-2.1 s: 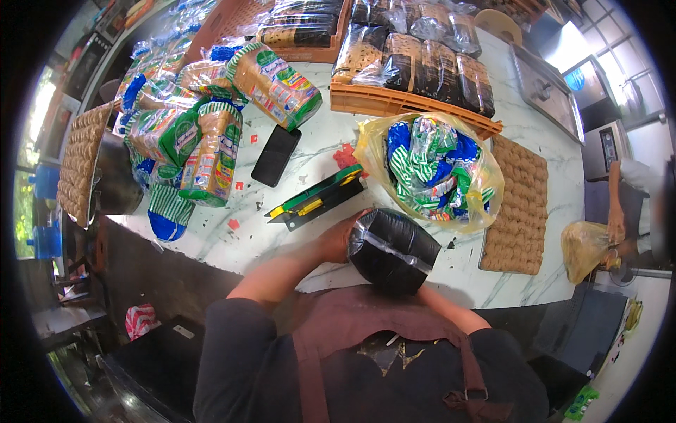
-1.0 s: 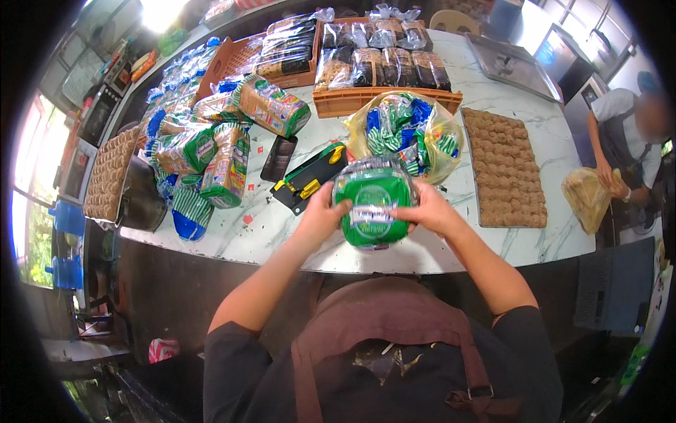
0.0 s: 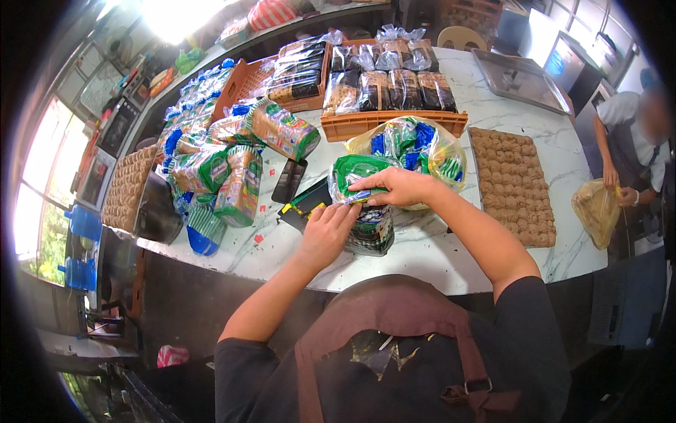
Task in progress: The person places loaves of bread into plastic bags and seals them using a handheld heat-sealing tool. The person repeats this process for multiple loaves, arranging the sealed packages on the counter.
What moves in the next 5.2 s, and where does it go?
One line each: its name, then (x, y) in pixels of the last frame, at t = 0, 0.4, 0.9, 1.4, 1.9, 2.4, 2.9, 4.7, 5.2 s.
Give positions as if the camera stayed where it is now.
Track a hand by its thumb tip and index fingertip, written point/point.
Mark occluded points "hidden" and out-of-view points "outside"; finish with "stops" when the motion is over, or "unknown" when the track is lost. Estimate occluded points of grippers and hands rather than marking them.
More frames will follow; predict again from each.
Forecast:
black and clear bread bag: (370, 231) (374, 233) (354, 227) (354, 252) (353, 253) (350, 255) (315, 248) (345, 255) (345, 255)
green and blue printed bread wrapper: (359, 178) (354, 191) (354, 191) (354, 191) (372, 262) (366, 258) (350, 264) (261, 71) (342, 109)
left hand: (348, 225)/(354, 212) (364, 231)/(363, 220) (309, 227)/(314, 220) (279, 275)/(278, 269) (349, 264)/(361, 248) (336, 268)/(348, 252) (307, 264)/(319, 262) unknown
right hand: (371, 204)/(350, 189) (365, 209)/(351, 202) (368, 241)/(361, 228) (435, 260)/(434, 254) (418, 291)/(417, 283) (424, 269)/(420, 261) (405, 256)/(400, 245) (319, 118)/(306, 107) (422, 140)/(438, 119)

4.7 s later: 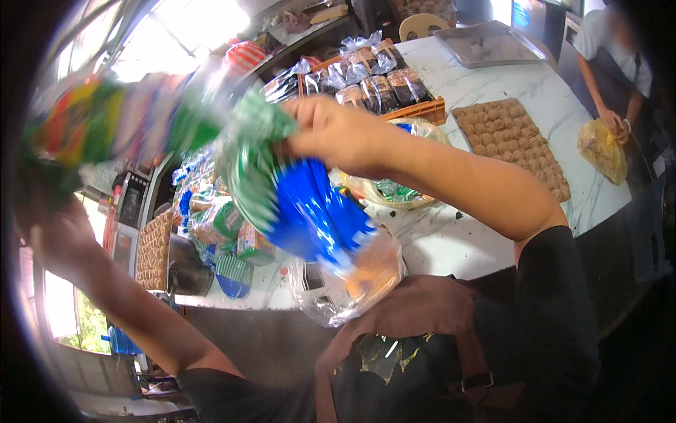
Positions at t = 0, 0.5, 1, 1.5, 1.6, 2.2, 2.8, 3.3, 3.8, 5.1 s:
black and clear bread bag: (346, 277) (346, 277) (346, 277) (346, 277) (346, 277) (346, 277) (341, 245) (359, 251) (404, 272) (373, 256)
green and blue printed bread wrapper: (217, 137) (315, 136) (413, 156) hidden hidden hidden hidden hidden hidden hidden
loaf of bread: (370, 270) (370, 270) (370, 270) (370, 270) (370, 270) (370, 270) (356, 251) (366, 255) (403, 265) (378, 272)
yellow plastic bag of empty wrappers: (396, 174) (396, 174) (391, 147) (394, 160) (393, 160) (385, 162) stops
right hand: (270, 159)/(261, 152) (389, 141)/(399, 115) (428, 155)/(429, 151) (404, 177)/(403, 173) (411, 173)/(410, 170) (412, 239)/(399, 194) (409, 226)/(405, 220) (430, 215)/(420, 217) (420, 275)/(404, 252) (349, 269)/(341, 245)

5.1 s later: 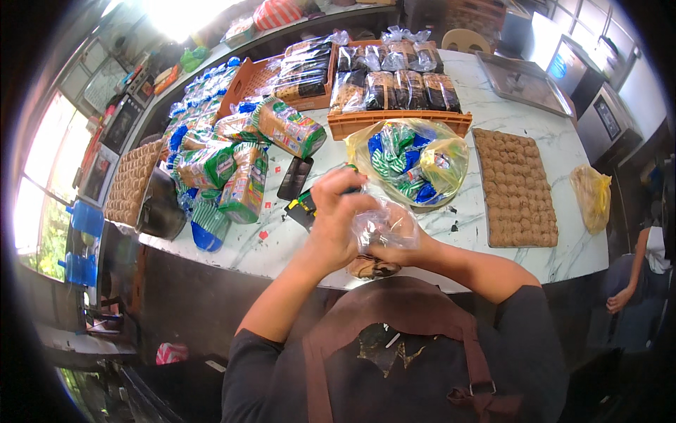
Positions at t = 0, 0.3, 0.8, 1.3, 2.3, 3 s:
black and clear bread bag: (376, 245) (368, 250) (378, 250) (371, 264) (366, 268) (355, 261)
loaf of bread: (372, 262) (372, 261) (372, 258) (371, 266) (365, 274) (354, 266)
left hand: (378, 230)/(367, 195) (387, 255)/(369, 198) (425, 227)/(429, 195) (358, 259)/(356, 244) (374, 236)/(384, 225) (403, 262)/(413, 235)
right hand: (359, 253)/(354, 225) (342, 236)/(352, 218) (366, 244)/(363, 219) (411, 229)/(401, 235) (400, 234)/(395, 232) (393, 241)/(394, 234)

